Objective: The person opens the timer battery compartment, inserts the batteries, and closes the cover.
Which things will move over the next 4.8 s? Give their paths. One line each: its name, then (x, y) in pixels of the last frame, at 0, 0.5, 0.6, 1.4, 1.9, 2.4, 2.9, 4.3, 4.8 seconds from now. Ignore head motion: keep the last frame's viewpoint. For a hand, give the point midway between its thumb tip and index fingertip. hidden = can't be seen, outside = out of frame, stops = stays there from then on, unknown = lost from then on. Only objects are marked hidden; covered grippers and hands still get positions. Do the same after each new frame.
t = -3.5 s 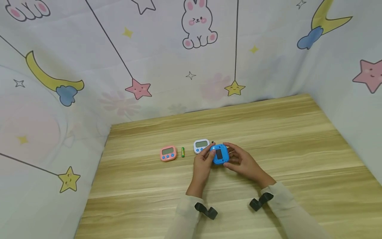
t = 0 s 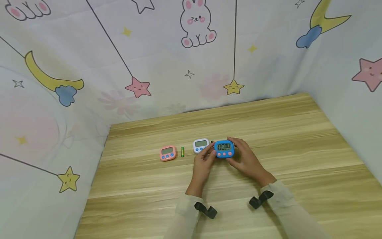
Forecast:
blue digital timer: (224, 149) (228, 146) (230, 144) (239, 140) stops
white digital timer: (201, 145) (201, 145) (201, 145) (201, 145) (201, 145) (203, 145) (203, 145) (211, 144) (216, 146)
left hand: (212, 146) (209, 145) (205, 144) (199, 142) (200, 142) (200, 142) (200, 142) (208, 141) (213, 144)
right hand: (223, 148) (226, 146) (228, 145) (237, 140) (238, 141) (240, 140) (240, 139) (221, 146) (217, 146)

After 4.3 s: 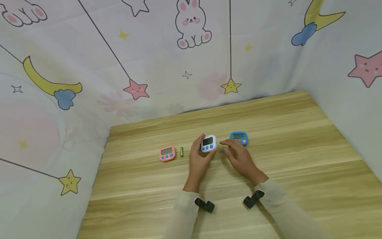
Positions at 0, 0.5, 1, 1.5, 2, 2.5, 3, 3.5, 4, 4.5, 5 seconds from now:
white digital timer: (208, 143) (213, 146) (215, 146) (213, 146) (212, 146) (211, 144) (214, 145) (217, 147) (219, 150) stops
left hand: (207, 141) (211, 144) (213, 145) (212, 145) (211, 145) (209, 144) (211, 142) (215, 145) (217, 148) (220, 152) (219, 152)

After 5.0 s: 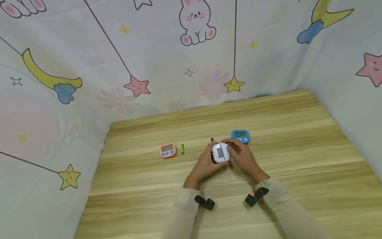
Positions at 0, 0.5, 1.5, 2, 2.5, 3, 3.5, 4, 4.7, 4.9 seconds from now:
white digital timer: (221, 153) (221, 153) (221, 155) (221, 155) (221, 156) (220, 154) (209, 148) (203, 145) stops
white battery cover: (226, 151) hidden hidden hidden hidden (230, 149) (226, 155) (222, 157) (219, 162) (219, 165)
left hand: (220, 152) (221, 152) (221, 154) (221, 154) (223, 155) (219, 153) (208, 145) (201, 143) stops
right hand: (221, 144) (220, 144) (218, 146) (219, 146) (219, 148) (222, 146) (220, 152) (215, 155) (215, 156) (215, 152)

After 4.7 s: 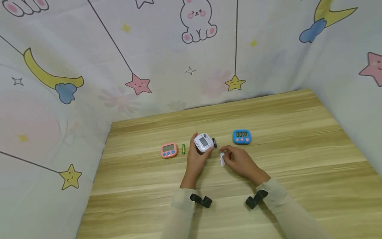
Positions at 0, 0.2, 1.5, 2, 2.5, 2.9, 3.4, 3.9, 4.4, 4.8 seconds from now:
right hand: (218, 153) (218, 150) (210, 140) (210, 141) (210, 143) stops

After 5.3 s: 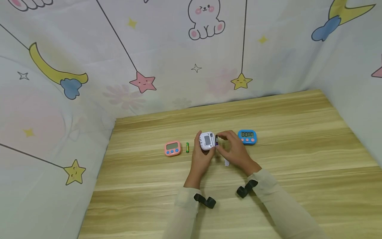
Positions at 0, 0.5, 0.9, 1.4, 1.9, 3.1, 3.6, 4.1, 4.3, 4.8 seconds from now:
right hand: (213, 140) (211, 142) (211, 141) (212, 138) (212, 139) (215, 139) (213, 138) (214, 140) (215, 142) (224, 151)

